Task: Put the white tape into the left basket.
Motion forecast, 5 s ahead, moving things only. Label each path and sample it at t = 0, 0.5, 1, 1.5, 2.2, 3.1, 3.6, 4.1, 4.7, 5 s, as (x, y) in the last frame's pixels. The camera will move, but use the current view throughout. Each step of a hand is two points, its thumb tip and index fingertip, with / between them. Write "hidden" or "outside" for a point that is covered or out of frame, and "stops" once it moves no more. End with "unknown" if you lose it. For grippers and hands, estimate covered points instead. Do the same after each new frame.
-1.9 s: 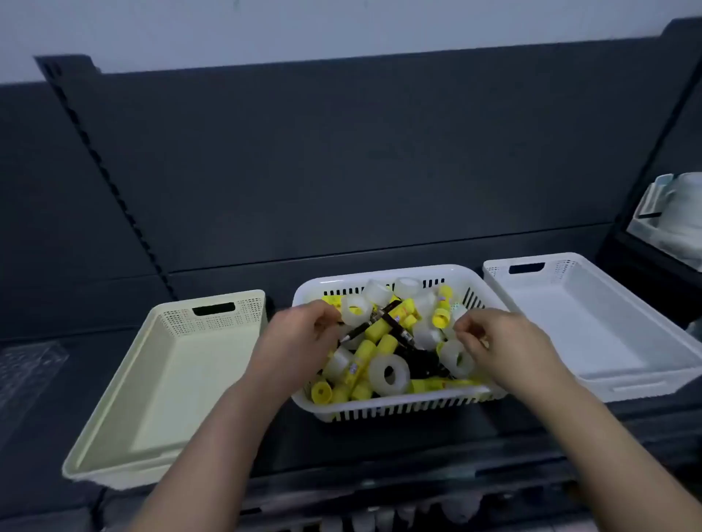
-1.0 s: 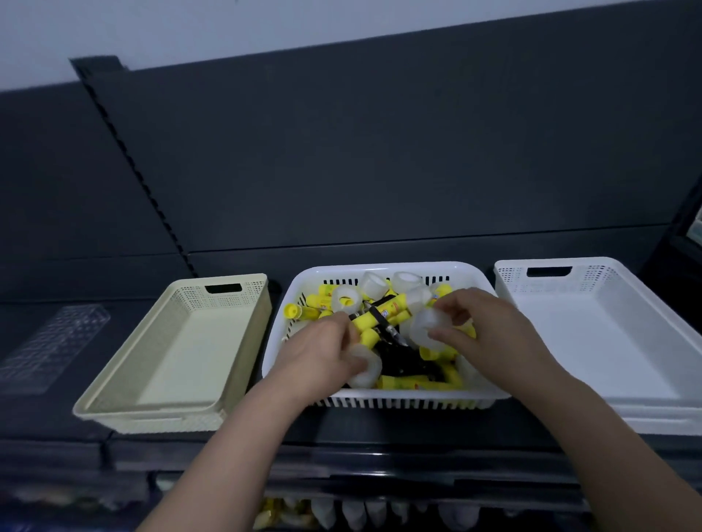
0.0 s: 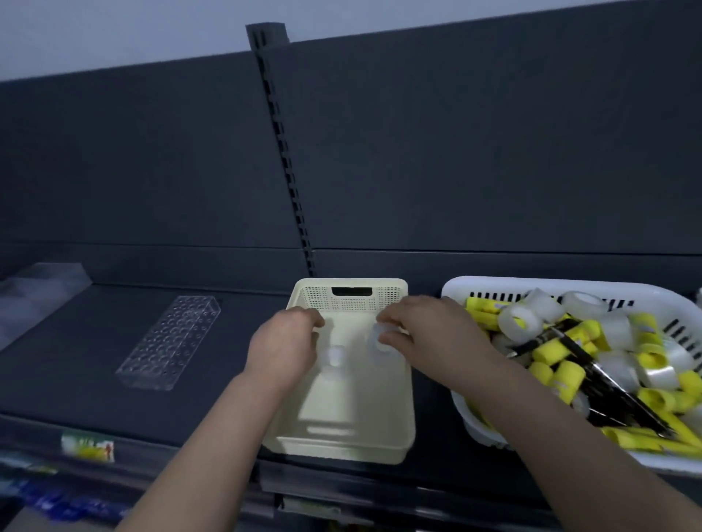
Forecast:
white tape roll: (383, 339) (381, 380) stops
white tape roll: (519, 321) (519, 321) (519, 321) (522, 322) (399, 297) (336, 334) stops
white tape roll: (542, 306) (542, 306) (542, 306) (542, 306) (513, 278) (372, 338) (376, 339) stops
yellow glue stick: hidden hidden hidden hidden (491, 321) (491, 321) (491, 321) (514, 326) (533, 275) (556, 293)
yellow glue stick: hidden hidden hidden hidden hidden hidden hidden (668, 326) (668, 321) (640, 316)
left hand: (309, 327)/(320, 314) (335, 325)/(343, 315) (490, 330)/(496, 321) (523, 330)/(524, 314) (403, 307)/(400, 293) (301, 305)/(314, 300) (428, 305)/(431, 295) (503, 320)/(509, 305) (559, 277)/(540, 272) (582, 289)/(575, 282)
right hand: (379, 328)/(375, 315) (394, 320)/(382, 311) (623, 362)/(603, 351) (654, 345)/(625, 337) (532, 285)/(526, 278) (382, 328)/(378, 330) (527, 319)/(516, 307) (662, 356)/(645, 348) (654, 321)/(671, 331) (647, 349)/(640, 309)

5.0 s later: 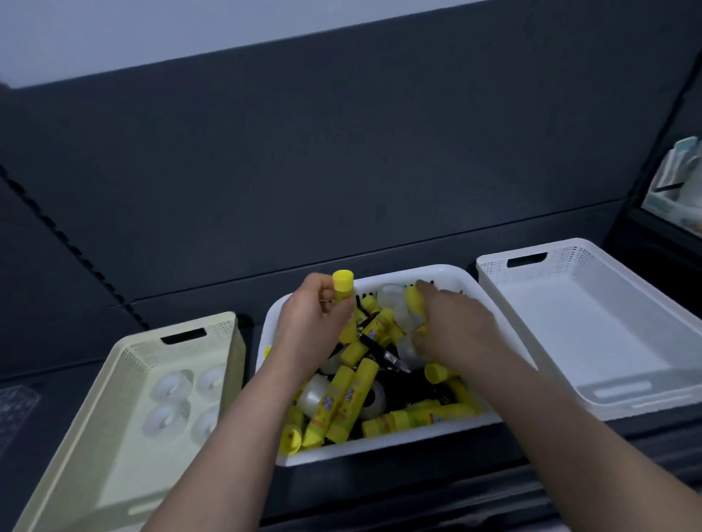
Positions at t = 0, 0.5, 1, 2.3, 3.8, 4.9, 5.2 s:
white tape roll: hidden hidden (426, 311) hidden (149, 472) stops
white tape roll: hidden hidden (461, 317) (455, 316) (192, 410) (191, 455) (191, 466)
yellow glue stick: (344, 298) (505, 271) (580, 343) hidden hidden (566, 383) (566, 383)
yellow glue stick: (416, 301) (593, 307) (607, 357) stops
left hand: (351, 294)/(346, 289) (506, 276)/(501, 260) (556, 325)/(584, 318) (412, 302)/(406, 293) (137, 453)/(146, 440) (318, 370)/(323, 370) (310, 360)/(320, 355)
right hand: (423, 329)/(418, 293) (597, 316)/(593, 312) (617, 294)/(598, 274) (472, 311)/(455, 296) (180, 395)/(186, 388) (388, 353)/(372, 347) (368, 397)/(338, 383)

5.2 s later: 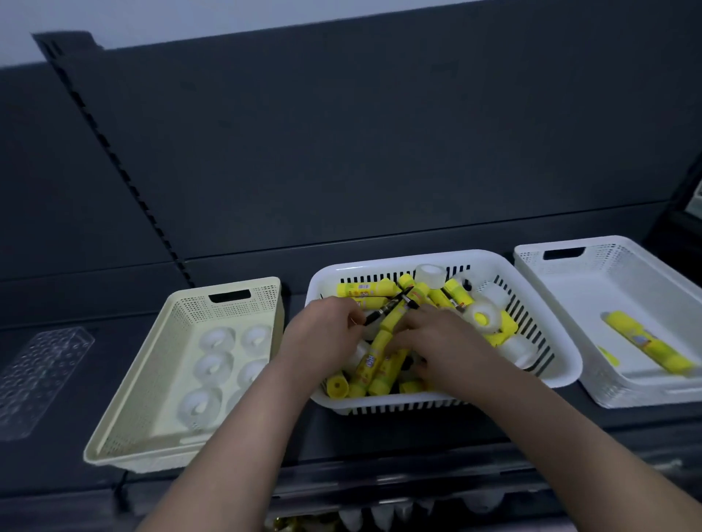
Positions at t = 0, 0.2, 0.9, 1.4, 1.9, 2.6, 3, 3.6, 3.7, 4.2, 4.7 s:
yellow glue stick: (371, 362) (371, 362) (367, 361) (385, 342) (504, 284) (635, 339) (625, 341) (608, 343) (608, 343) (608, 343) hidden
yellow glue stick: (388, 370) (394, 341) (396, 349) (430, 309) (566, 298) (613, 324) (655, 334) stops
yellow glue stick: hidden hidden hidden hidden hidden hidden (471, 351) (471, 351) (467, 348) (457, 319) (417, 321)
yellow glue stick: hidden hidden hidden hidden hidden (309, 317) (309, 317) (309, 317) (311, 317) (321, 317) (331, 316)
left hand: (357, 321)/(365, 318) (354, 324)/(359, 322) (373, 343)/(364, 341) (384, 355)/(370, 344) (491, 294)/(477, 274) (614, 287)/(584, 276) (479, 269)/(476, 271) (386, 302)/(389, 305) (378, 296)/(379, 299) (356, 297)/(364, 302) (333, 304)/(315, 293)
right hand: (409, 360)/(381, 345) (410, 342)/(394, 326) (393, 319)/(404, 297) (426, 316)/(435, 271) (574, 294)/(574, 267) (649, 298)/(631, 286) (573, 289)/(554, 282) (470, 323)/(487, 325) (483, 334)/(491, 324) (470, 332)/(457, 296) (422, 335)/(429, 328)

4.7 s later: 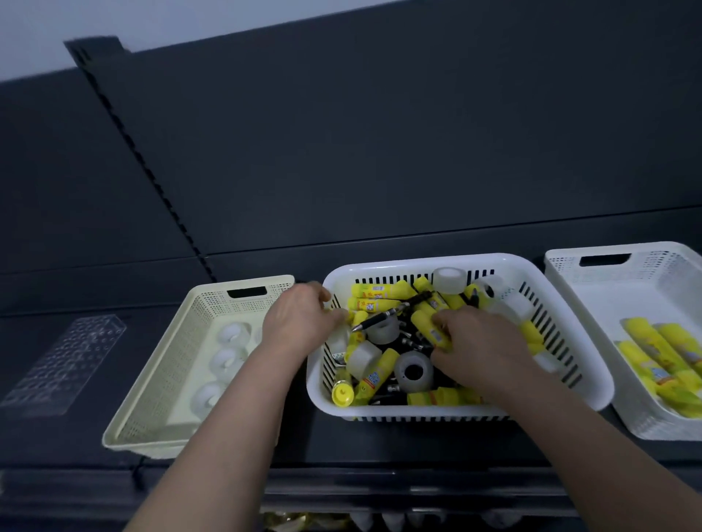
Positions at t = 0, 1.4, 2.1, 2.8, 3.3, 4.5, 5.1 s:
yellow glue stick: (431, 328) (700, 345) outside outside hidden hidden hidden
yellow glue stick: (343, 317) (604, 298) (604, 311) (604, 311) (604, 311) hidden hidden
yellow glue stick: hidden hidden (520, 356) (416, 294) (324, 305) (634, 305) (632, 313)
yellow glue stick: (343, 386) (343, 386) (343, 386) (344, 386) (344, 386) outside hidden
left hand: (343, 307)/(326, 294) (643, 314)/(631, 304) (513, 346)/(496, 338) (412, 304)/(401, 308) (322, 315)/(311, 318) (642, 310)/(617, 295) (612, 287)/(600, 295)
right hand: (433, 344)/(441, 337) (692, 326)/(669, 316) (543, 324)/(523, 316) (467, 375)/(462, 376) (369, 368)/(333, 364) (698, 335)/(696, 337) (660, 315)/(639, 305)

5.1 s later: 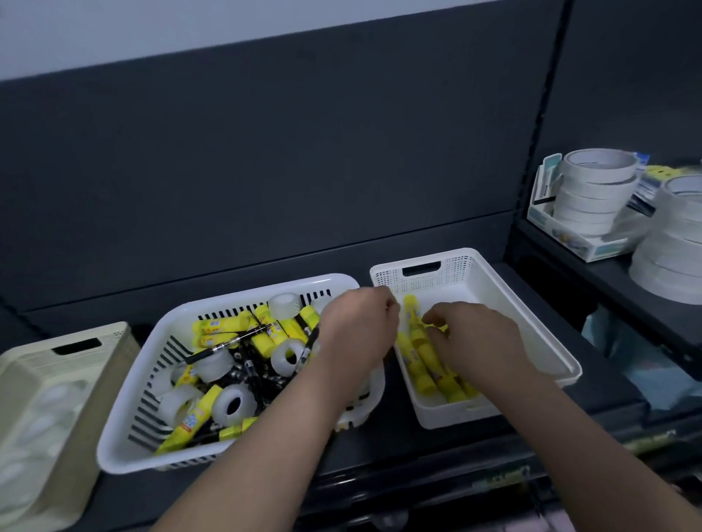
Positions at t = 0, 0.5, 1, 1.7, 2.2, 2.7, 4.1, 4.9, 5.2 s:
white tape roll: (284, 306) (284, 306) (291, 302) (33, 409) (20, 409) (7, 409) stops
white tape roll: (336, 324) (336, 324) (345, 315) (64, 384) (63, 410) (63, 410) hidden hidden hidden
white tape roll: (214, 364) (214, 364) (214, 364) (214, 364) (214, 364) (214, 364) (45, 388) outside hidden
white tape roll: (290, 358) (290, 358) (290, 358) (290, 358) (290, 358) hidden (141, 367) (21, 419) hidden
left hand: (389, 299)/(388, 306) (279, 331)/(279, 326) (288, 309)/(282, 298) (14, 416)/(13, 405) (16, 396)/(29, 380) (172, 356)/(183, 347) (42, 378)/(37, 381) outside/(18, 400) (94, 371)/(110, 363)
right hand: (430, 318)/(421, 310) (356, 322)/(355, 314) (337, 318)/(338, 294) (52, 379)/(62, 353) (60, 379)/(65, 374) (242, 352)/(241, 344) (138, 380)/(126, 350) (35, 420)/(38, 408) (189, 376)/(183, 370)

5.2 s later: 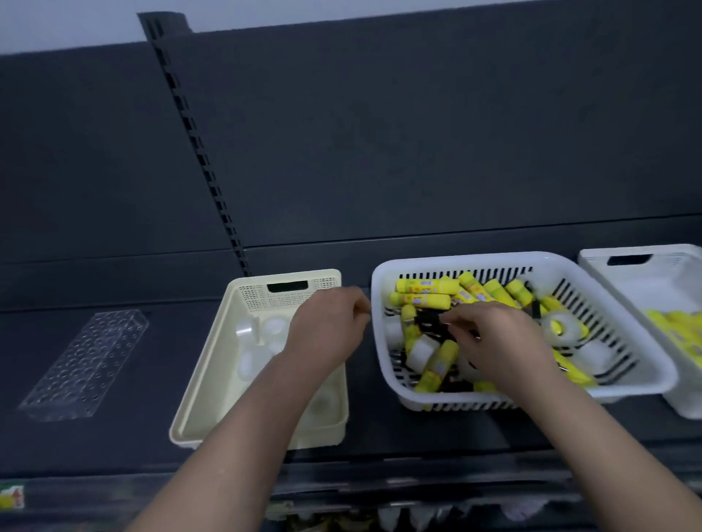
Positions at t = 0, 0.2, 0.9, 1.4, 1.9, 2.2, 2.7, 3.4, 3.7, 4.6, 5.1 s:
white tape roll: (422, 353) (422, 353) (434, 316) (283, 320) (238, 338) (236, 334) hidden hidden hidden hidden hidden
white tape roll: (478, 361) (478, 361) (480, 355) (388, 331) (277, 360) (269, 380) hidden hidden hidden hidden hidden
white tape roll: (394, 331) (394, 331) (394, 331) (394, 331) (394, 331) (394, 331) (394, 331) (432, 309) (493, 294) (292, 308) (265, 319)
white tape roll: (560, 329) (560, 329) (560, 329) (560, 329) (560, 329) (560, 329) (560, 329) (550, 329) (545, 329) (391, 309) (306, 326)
left hand: (362, 306)/(369, 302) (428, 319)/(426, 313) (427, 296)/(421, 285) (278, 306)/(272, 307) (219, 323)/(229, 315) (225, 330)/(233, 321) (362, 301)/(368, 295) (432, 299)/(423, 290) (497, 293)/(484, 280) (292, 313)/(271, 289) (247, 322)/(255, 299)
right hand: (454, 326)/(441, 319) (494, 332)/(479, 324) (474, 330)/(475, 331) (394, 311)/(392, 312) (280, 345)/(283, 344) (276, 359)/(273, 362) (444, 320)/(430, 320) (516, 310)/(503, 305) (574, 326)/(557, 312) (409, 306)/(386, 283) (317, 320)/(294, 308)

